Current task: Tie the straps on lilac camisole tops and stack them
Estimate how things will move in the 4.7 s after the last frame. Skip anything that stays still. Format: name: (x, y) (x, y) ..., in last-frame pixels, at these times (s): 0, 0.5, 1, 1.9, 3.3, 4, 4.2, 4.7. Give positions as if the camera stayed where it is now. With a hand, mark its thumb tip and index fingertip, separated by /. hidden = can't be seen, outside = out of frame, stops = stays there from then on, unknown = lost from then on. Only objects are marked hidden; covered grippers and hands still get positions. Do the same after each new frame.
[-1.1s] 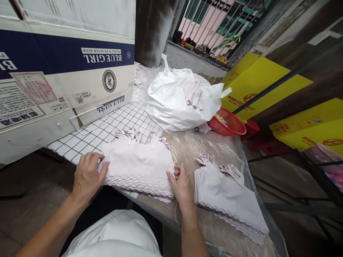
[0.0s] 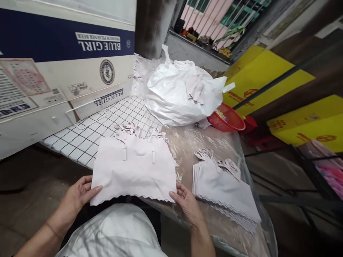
lilac camisole top: (134, 171) (136, 190) (223, 122) (234, 185) (227, 189) stops
lilac camisole top: hidden hidden (130, 151) (130, 151) (130, 151) (137, 155) (137, 158) (133, 171)
right hand: (169, 190)/(171, 187) (198, 196)/(195, 198) (270, 141)/(271, 143) (265, 196)/(271, 205) (241, 190)/(242, 185) (167, 162)/(170, 165) (170, 166)/(173, 172) (170, 186)/(175, 186)

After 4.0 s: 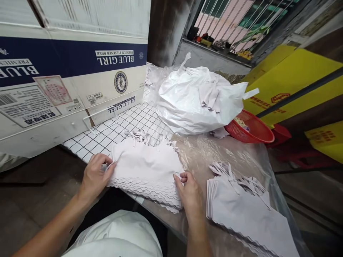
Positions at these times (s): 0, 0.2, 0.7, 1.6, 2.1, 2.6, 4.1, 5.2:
lilac camisole top: (145, 163) (144, 165) (140, 179) (144, 201) (245, 146) (269, 183) (259, 216) (249, 213)
lilac camisole top: hidden hidden hidden (132, 159) (132, 159) (132, 159) (132, 159) (146, 166)
left hand: (116, 162)/(111, 166) (116, 164)/(105, 170) (112, 188)/(108, 186) unknown
right hand: (176, 174)/(179, 178) (178, 179)/(182, 186) (179, 203)/(184, 203) (240, 206)/(233, 209) (282, 167)/(283, 168) (325, 206)/(328, 211) (249, 212)/(254, 207) (184, 180)/(182, 185)

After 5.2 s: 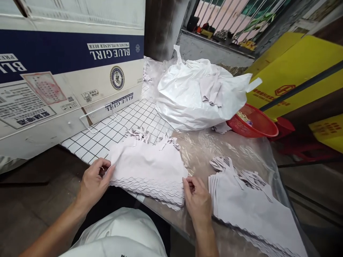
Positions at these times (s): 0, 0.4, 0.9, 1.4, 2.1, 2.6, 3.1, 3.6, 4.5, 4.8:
lilac camisole top: (147, 163) (140, 164) (135, 180) (135, 183) (141, 198) (187, 120) (218, 149) (220, 195) (209, 191) (210, 196)
left hand: (115, 165)/(110, 170) (119, 172)/(112, 167) (113, 197)/(108, 199) (108, 204)/(108, 201) (94, 220)/(96, 212) unknown
right hand: (185, 178)/(184, 183) (182, 174)/(182, 179) (185, 190)/(185, 193) (178, 187)/(180, 195) (193, 205)/(197, 217) (276, 146)/(280, 151) (282, 175)/(289, 177) (311, 235)/(323, 252) (259, 224)/(257, 222) (284, 236)/(288, 236)

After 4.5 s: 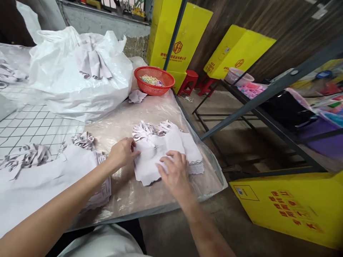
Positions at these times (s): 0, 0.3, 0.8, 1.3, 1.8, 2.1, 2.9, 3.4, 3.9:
lilac camisole top: (157, 153) (161, 156) (157, 158) (159, 159) (159, 161) (158, 162) (155, 99) (167, 111) (166, 152)
left hand: (137, 152)/(134, 149) (134, 152)/(133, 152) (154, 189)/(148, 191) (149, 184)/(149, 187) (148, 188)/(144, 189) (146, 190)/(139, 197) (134, 104)/(136, 103) (136, 107)/(138, 106) (150, 170)/(140, 177)
right hand: (164, 158)/(165, 157) (182, 153)/(185, 151) (165, 160)/(167, 163) (192, 137)/(195, 142) (193, 147)/(194, 154) (188, 149)/(193, 150) (185, 99)/(188, 98) (199, 106)/(202, 107) (199, 152)/(202, 153)

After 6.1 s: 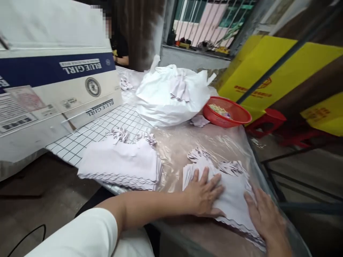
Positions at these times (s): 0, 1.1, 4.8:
lilac camisole top: (225, 194) (215, 181) (215, 181)
lilac camisole top: (119, 159) (124, 160) (119, 175)
left hand: (225, 215)/(223, 186) (87, 158)/(86, 160) unknown
right hand: (245, 192)/(249, 184) (149, 168)/(152, 172) (152, 190)/(155, 199)

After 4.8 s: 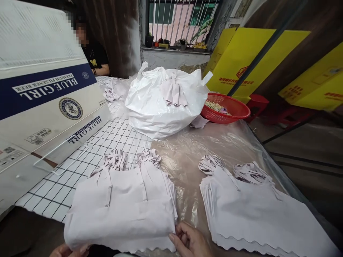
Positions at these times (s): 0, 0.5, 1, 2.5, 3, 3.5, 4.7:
lilac camisole top: (122, 209) (124, 209) (129, 212) (130, 210) (128, 214) (123, 215) (110, 225)

